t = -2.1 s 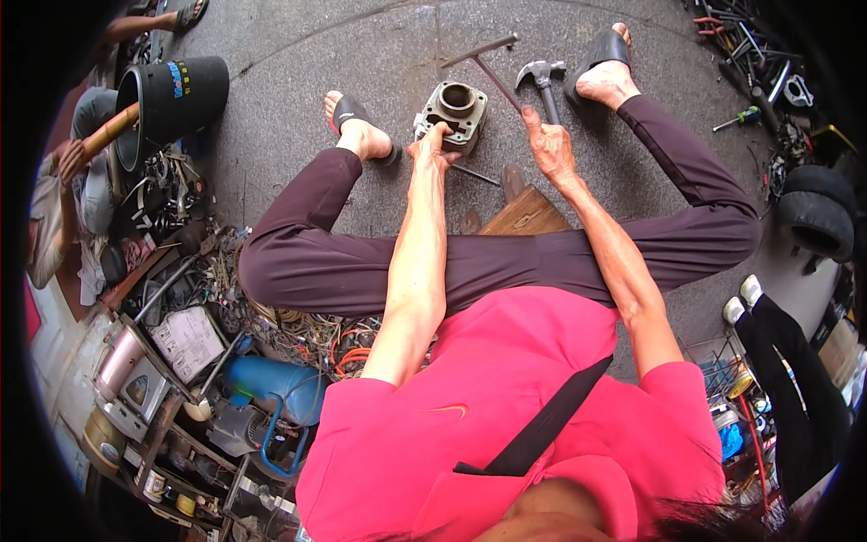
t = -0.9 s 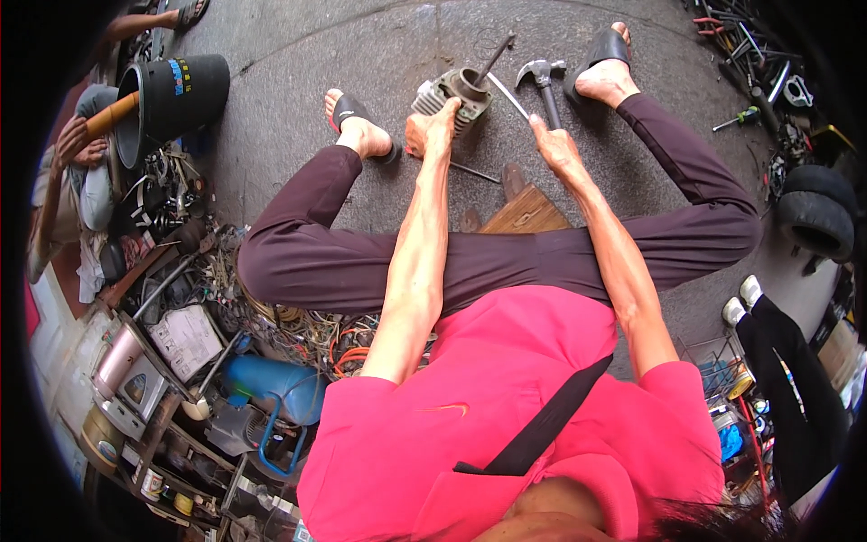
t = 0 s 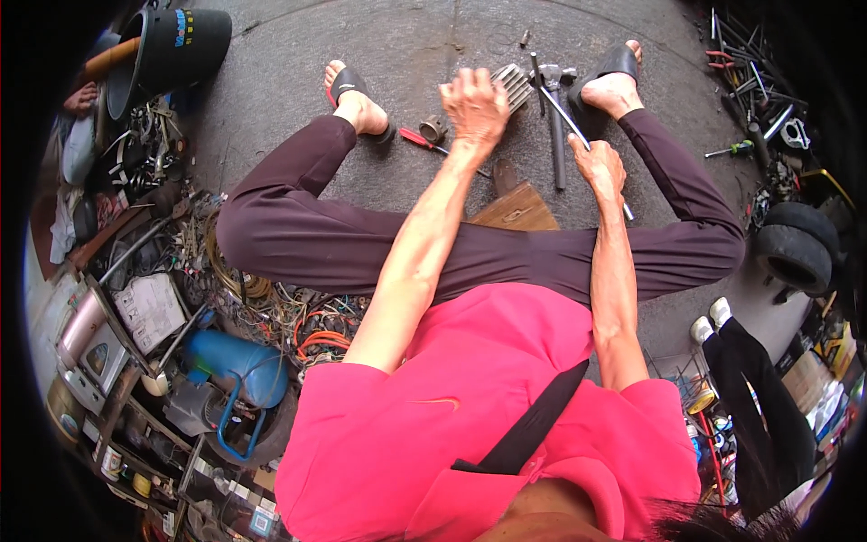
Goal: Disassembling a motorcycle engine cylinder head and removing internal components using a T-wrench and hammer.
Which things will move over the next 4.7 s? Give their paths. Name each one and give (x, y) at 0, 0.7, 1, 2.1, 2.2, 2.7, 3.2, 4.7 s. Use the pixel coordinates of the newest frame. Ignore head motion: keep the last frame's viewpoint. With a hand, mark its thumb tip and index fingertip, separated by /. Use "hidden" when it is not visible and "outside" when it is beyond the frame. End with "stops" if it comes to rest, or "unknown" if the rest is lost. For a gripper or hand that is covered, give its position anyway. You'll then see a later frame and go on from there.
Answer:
metal T-wrench: (564, 115) (589, 100) (607, 96) (565, 51) (606, 27) hidden outside outside
dark metal piston: (432, 130) (424, 80) (421, 55) (413, 49) (337, 52) (214, 257) (403, 217) (166, 190)
left hand: (498, 86)/(482, 81) (448, 127)/(435, 118) (396, 51)/(433, 44) (406, 22)/(426, 23) (346, 32)/(360, 26) (207, 266)/(213, 240) (421, 212)/(395, 209) (166, 151)/(213, 120)
right hand: (572, 138)/(589, 155) (583, 130)/(586, 157) (594, 122)/(601, 152) (578, 113)/(583, 147) (612, 91)/(614, 124) outside outside outside

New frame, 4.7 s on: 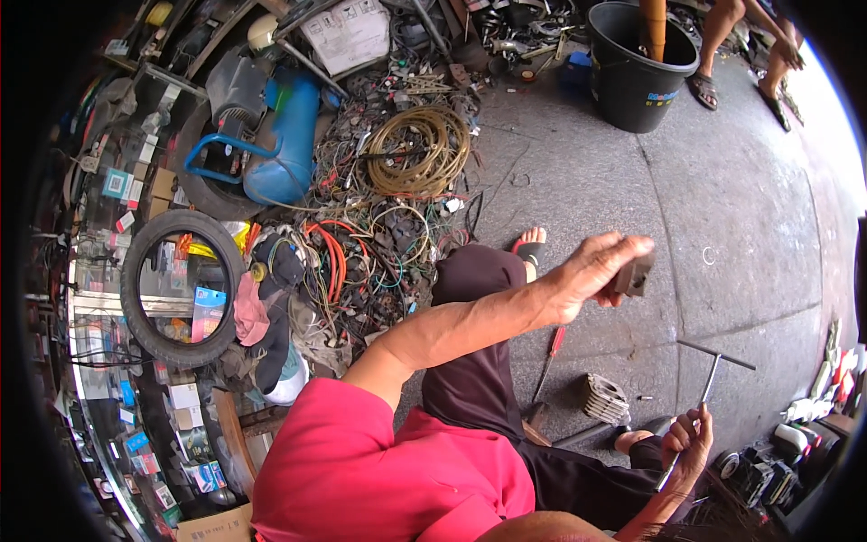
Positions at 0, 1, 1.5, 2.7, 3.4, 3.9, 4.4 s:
metal T-wrench: (709, 383) (676, 379) (670, 373) hidden hidden (630, 415) (629, 414)
dark metal piston: (634, 272) (674, 317) (701, 310) (684, 244) (693, 334) (706, 388) (693, 373)
left hand: (646, 238)/(642, 261) (675, 360)/(666, 321) (702, 345)/(688, 318) (700, 281)/(675, 270) (702, 365)/(690, 333) (711, 409)/(700, 389) (703, 401)/(687, 379)
right hand: (710, 407)/(697, 414) (689, 386)/(677, 392) (677, 368)/(674, 378) (662, 325)/(662, 324) (648, 395)/(653, 392) (638, 440)/(641, 446) (644, 440)/(645, 443)

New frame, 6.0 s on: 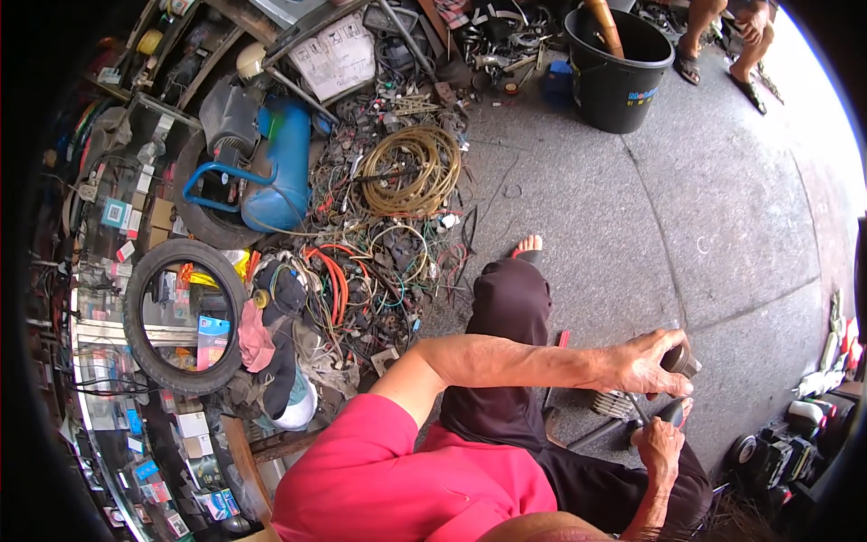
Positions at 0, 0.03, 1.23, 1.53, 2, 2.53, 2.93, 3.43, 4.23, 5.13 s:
dark metal piston: (680, 360) (680, 361) (677, 370) (680, 368) (681, 372) (682, 374) (677, 379) stops
left hand: (690, 392)/(684, 367) (689, 392)/(684, 367) (680, 401)/(679, 370) (683, 400)/(679, 372) (683, 405)/(680, 378) (683, 409)/(680, 381) (682, 411)/(680, 379) (682, 410)/(680, 379) (682, 410)/(681, 374) (679, 416)/(680, 378)
right hand: (650, 429)/(651, 435) (650, 429)/(651, 435) (647, 428)/(651, 427) (646, 427)/(650, 425) stops

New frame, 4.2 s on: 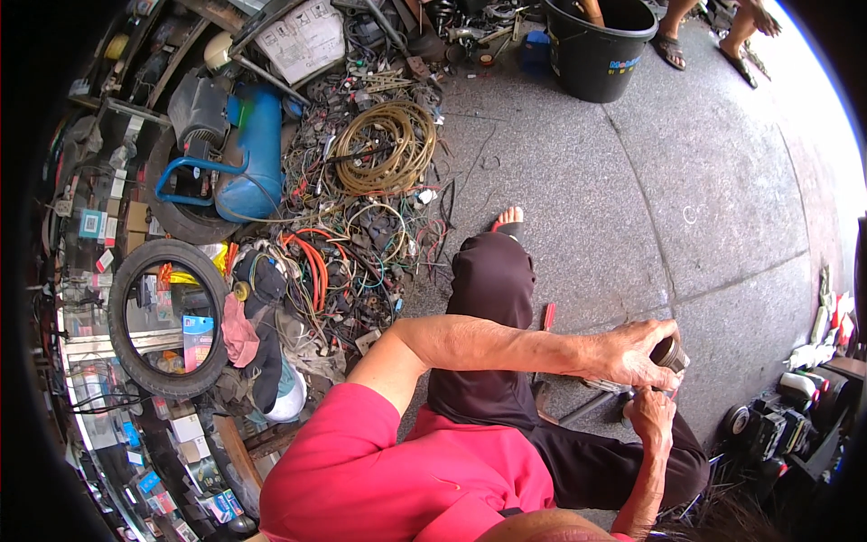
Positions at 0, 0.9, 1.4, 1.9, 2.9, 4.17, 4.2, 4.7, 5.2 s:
dark metal piston: (669, 355) (667, 359) (666, 361) (666, 358) (666, 315) (492, 298) (489, 290) hidden hidden
left hand: (676, 387)/(674, 349) (674, 394)/(673, 353) (672, 396)/(673, 352) (671, 391)/(673, 349) (681, 348)/(677, 320) (488, 281)/(495, 291) (484, 271)/(491, 280) (435, 113)/(442, 133) (508, 193)/(510, 200)

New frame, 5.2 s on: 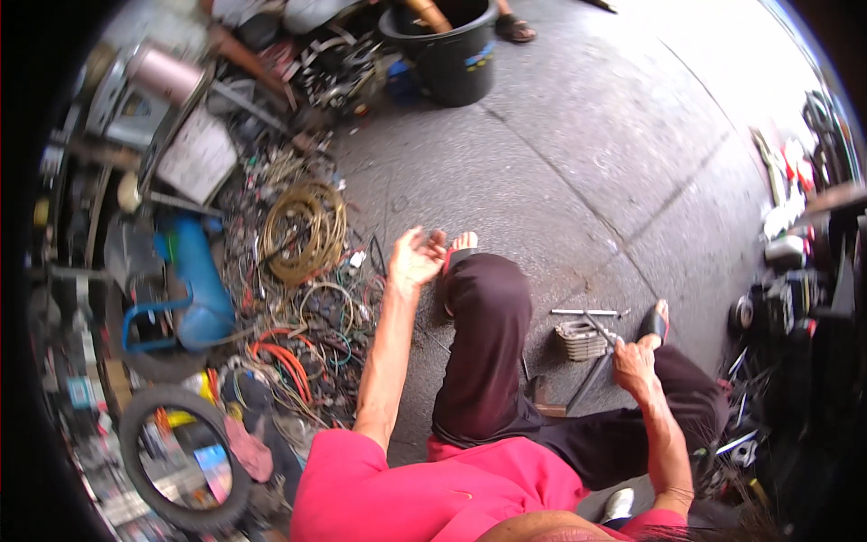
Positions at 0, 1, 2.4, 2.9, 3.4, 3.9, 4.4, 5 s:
finned engine cylinder block: (581, 339) (581, 339) (581, 339) (581, 339) (584, 338) (574, 309) (560, 317) (576, 303)
metal T-wrench: (600, 329) (600, 326) (594, 321) (609, 304) (614, 361) (611, 329) (562, 344) (584, 325)
left hand: (419, 227)/(426, 231) (701, 537)/(720, 518) (545, 365)/(539, 358) (528, 345)/(519, 341) (566, 324)/(560, 341) (555, 318)/(539, 300) (544, 329)/(535, 313) (557, 303)/(542, 302)
right hand: (619, 356)/(623, 355) (607, 353)/(610, 355) (604, 340)/(603, 341) (607, 349)/(602, 349) (602, 404)/(590, 412) (598, 388)/(586, 398) (565, 386)/(561, 400) (582, 359)/(575, 379)

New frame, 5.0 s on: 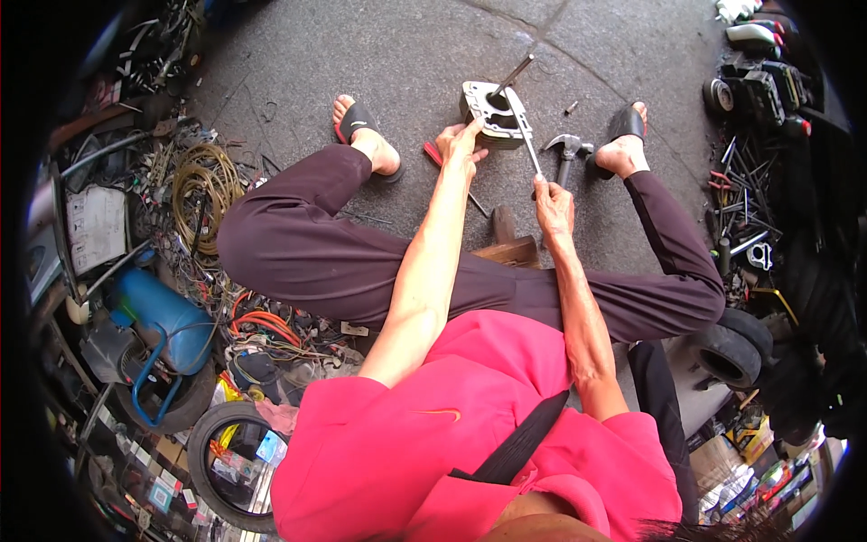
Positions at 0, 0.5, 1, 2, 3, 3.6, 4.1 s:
finned engine cylinder block: (494, 114) (499, 119) (510, 126) (507, 148) (478, 118) stops
metal T-wrench: (524, 135) (532, 145) (542, 155) (537, 176) (548, 138) (556, 139) (583, 142)
left hand: (481, 121)/(467, 126) (497, 136)/(477, 132) (493, 130)/(484, 137) (511, 136)/(499, 161) (494, 124)/(444, 120) (486, 128)/(450, 119) (486, 128)/(451, 117)
right hand: (537, 176)/(538, 200) (546, 189)/(545, 209) (548, 193)/(547, 217) (540, 208)/(549, 225) (535, 180)/(534, 203) (538, 190)/(534, 211) (551, 188)/(542, 210)

